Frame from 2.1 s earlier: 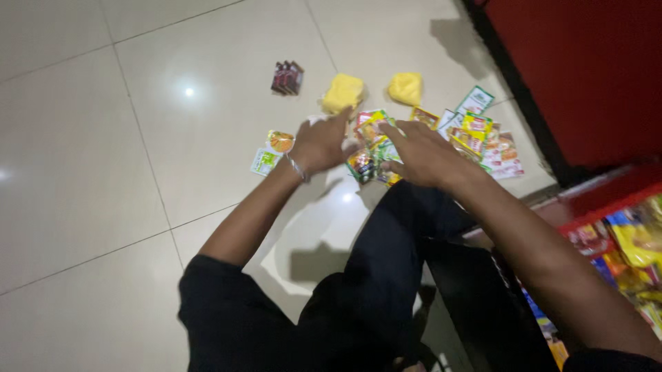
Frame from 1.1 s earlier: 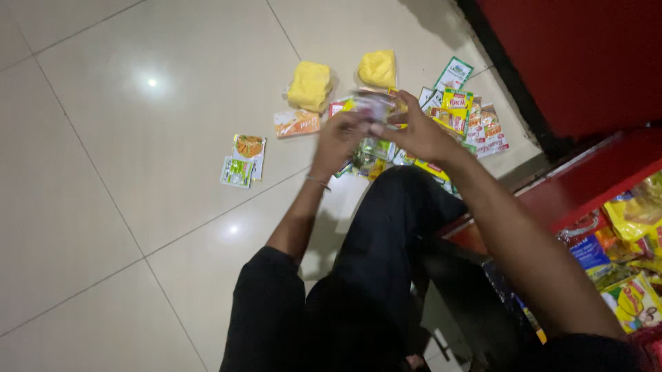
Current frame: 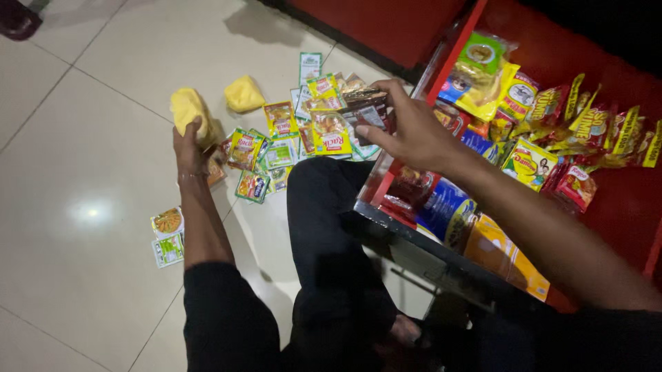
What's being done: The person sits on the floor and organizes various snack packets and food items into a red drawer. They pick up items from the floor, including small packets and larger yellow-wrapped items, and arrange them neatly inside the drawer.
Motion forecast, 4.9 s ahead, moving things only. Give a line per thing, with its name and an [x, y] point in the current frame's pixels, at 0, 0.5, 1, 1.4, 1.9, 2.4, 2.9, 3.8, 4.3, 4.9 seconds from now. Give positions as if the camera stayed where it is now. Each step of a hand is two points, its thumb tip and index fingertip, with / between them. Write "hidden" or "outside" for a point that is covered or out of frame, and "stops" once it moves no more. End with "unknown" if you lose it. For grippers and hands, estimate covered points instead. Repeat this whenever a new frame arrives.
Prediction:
bunch of dark maroon sachets: [368, 114] [506, 149] [517, 226] [492, 248] stops
large yellow plastic-wrapped block: [192, 116] [424, 158] outside outside outside outside outside outside [624, 186] [618, 188]
left hand: [198, 118]/[196, 110] [351, 174]/[390, 121] [620, 80]/[615, 60] [648, 132]/[614, 119] [628, 135]/[604, 142] [635, 214]/[658, 104] [625, 247]/outside [627, 238]/outside [571, 89]/[582, 137] [578, 119]/[566, 141]
right hand: [361, 129]/[373, 88] [485, 149]/[488, 115] [501, 240]/[499, 208] outside/[629, 144] outside/[650, 150] outside/[627, 143] outside outside/[616, 145] outside/[596, 154] [608, 167]/[585, 153]

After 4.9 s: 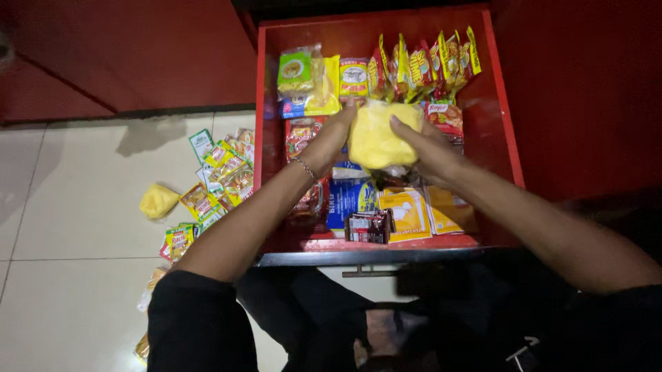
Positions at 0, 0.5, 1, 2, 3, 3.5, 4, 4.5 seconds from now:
bunch of dark maroon sachets: [369, 226] [369, 226] [369, 226] [369, 226] [369, 226] [378, 231] [376, 202] [391, 155]
large yellow plastic-wrapped block: [385, 135] [387, 134] [379, 144] [348, 46] [357, 56] [346, 64] stops
small dark brown packet: hidden hidden hidden hidden [395, 139] [385, 177] [390, 165] [431, 117]
left hand: [352, 97]/[372, 111] [355, 100]/[373, 119] [343, 102]/[373, 122] [343, 19]/[341, 29] [377, 76]/[363, 34] [364, 249]/[390, 219] [372, 218]/[386, 197] [406, 155]/[384, 118]
right hand: [394, 118]/[385, 113] [394, 118]/[384, 114] [381, 134]/[376, 123] [377, 145]/[374, 123] [391, 138]/[389, 122] [384, 191]/[381, 158] [387, 175]/[390, 157] [428, 138]/[441, 111]

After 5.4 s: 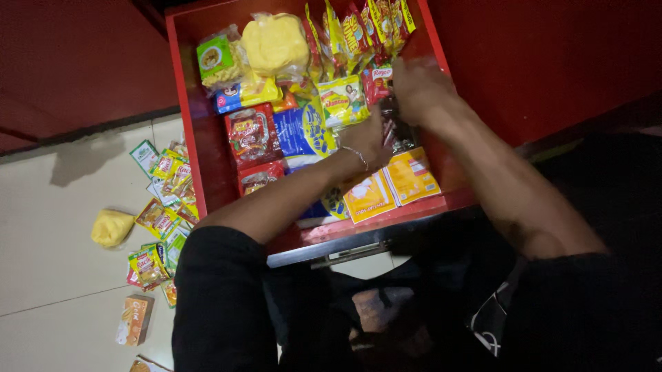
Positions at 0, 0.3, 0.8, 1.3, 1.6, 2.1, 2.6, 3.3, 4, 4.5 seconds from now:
bunch of dark maroon sachets: [394, 129] [400, 142] [398, 130] [400, 137] [401, 138] [407, 140] stops
small dark brown packet: [383, 114] [384, 122] hidden hidden hidden hidden hidden [335, 163] [335, 169] hidden
left hand: [392, 143]/[377, 115] [391, 162]/[393, 146] [398, 166]/[383, 108] [405, 157]/[382, 122] [399, 157]/[391, 125] [380, 168]/[370, 136] [327, 164]/[306, 136] [331, 163]/[315, 123] [326, 158]/[316, 116] [317, 156]/[308, 118]
right hand: [406, 105]/[405, 74] [399, 132]/[388, 111] [405, 90]/[403, 72] [399, 82]/[399, 64] [396, 89]/[400, 68] [387, 97]/[377, 88] [359, 134]/[353, 127] [339, 173]/[333, 157] [333, 179]/[331, 158] [348, 186]/[338, 162]

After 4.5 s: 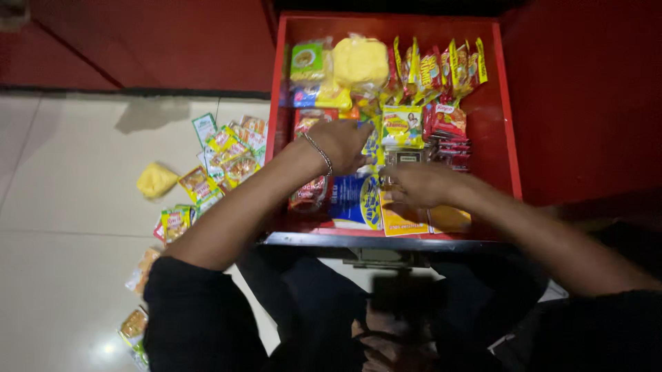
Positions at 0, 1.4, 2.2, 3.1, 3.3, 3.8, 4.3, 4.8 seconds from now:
small yellow plastic-wrapped block: [156, 180] [156, 180] [156, 180] [144, 203] [177, 180] [229, 212] [175, 177] [326, 125]
white sachet with orange food picture: [134, 327] [106, 345] [116, 332] [129, 329] stops
small green and white sachet: [140, 356] [104, 370] hidden [122, 332] [122, 332] [122, 332] hidden hidden
small dark brown packet: hidden hidden [154, 212] [189, 197] [160, 182] [167, 185] hidden hidden
left hand: [370, 163]/[368, 127] [98, 340]/[58, 345] [153, 281]/[133, 292] [137, 204]/[118, 214] [149, 196]/[135, 188] [202, 219]/[206, 210] [110, 203]/[144, 179] [240, 119]/[308, 103]
right hand: [389, 198]/[383, 175] [147, 284]/[124, 264] [159, 229]/[151, 206] [186, 211]/[188, 189] [146, 197]/[145, 154] [159, 196]/[158, 173] [153, 181]/[165, 175] [299, 173]/[302, 97]

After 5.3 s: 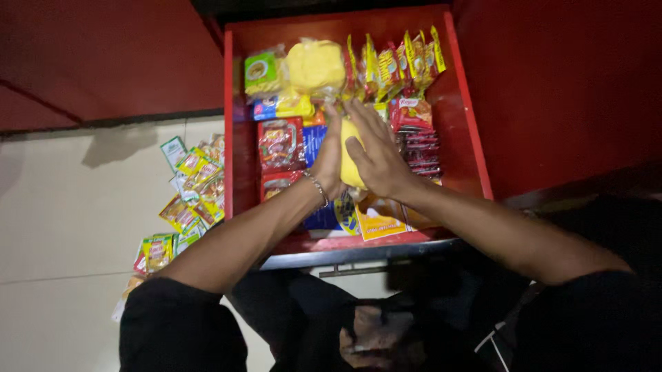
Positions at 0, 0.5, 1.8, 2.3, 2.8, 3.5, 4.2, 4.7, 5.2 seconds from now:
small yellow plastic-wrapped block: [352, 153] [362, 155] [333, 123] [326, 134] [356, 128] [346, 106] [334, 105] [374, 167] [376, 176]
left hand: [330, 109]/[372, 111] [341, 105]/[384, 118] [300, 79]/[351, 95] [303, 86]/[345, 94] [341, 113]/[352, 122] [347, 108]/[347, 94] [338, 100]/[337, 87] [379, 168]/[375, 158] [380, 169]/[371, 156]
right hand: [350, 143]/[354, 107] [354, 169]/[365, 122] [350, 223]/[348, 219] [332, 184]/[327, 105] [354, 132]/[352, 114] [379, 100]/[376, 83] [402, 83]/[392, 81] [387, 108]/[392, 95] [391, 103]/[392, 91]

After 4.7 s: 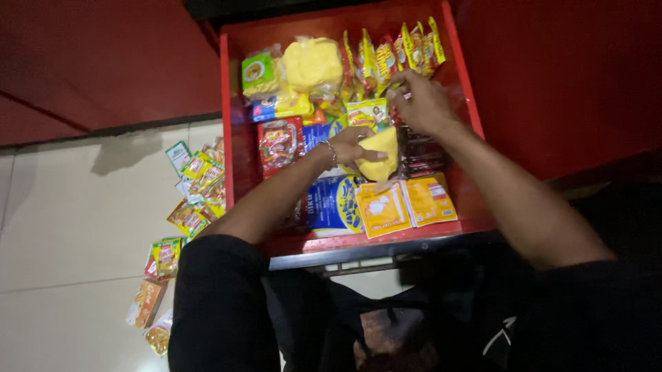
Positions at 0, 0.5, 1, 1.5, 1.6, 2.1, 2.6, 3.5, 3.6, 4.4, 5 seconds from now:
small yellow plastic-wrapped block: [379, 154] [381, 163] [384, 157] [386, 160] [386, 161] [381, 166] [381, 166] [381, 166] [381, 166] [356, 168] [356, 163]
yellow and green seasoning packet: [368, 114] [368, 114] [368, 114] [368, 114] [368, 114] [371, 119] [378, 124] [376, 124] [373, 124] stops
left hand: [385, 157]/[381, 147] [386, 157]/[377, 144] [379, 163]/[372, 144] [387, 164]/[375, 148] [382, 164]/[372, 146] [368, 135]/[360, 121] [370, 130]/[362, 121] [370, 158]/[366, 118] [368, 158]/[363, 119] [342, 191]/[337, 166] [347, 194]/[343, 168]
right hand: [391, 95]/[396, 81] [395, 89]/[396, 77] [397, 99]/[397, 89] [392, 105]/[397, 93] [395, 102]/[396, 92] [411, 87]/[413, 79] [409, 91]/[411, 84] [390, 141]/[386, 108] [387, 147]/[380, 111] [359, 185]/[355, 165] [357, 190]/[346, 168]

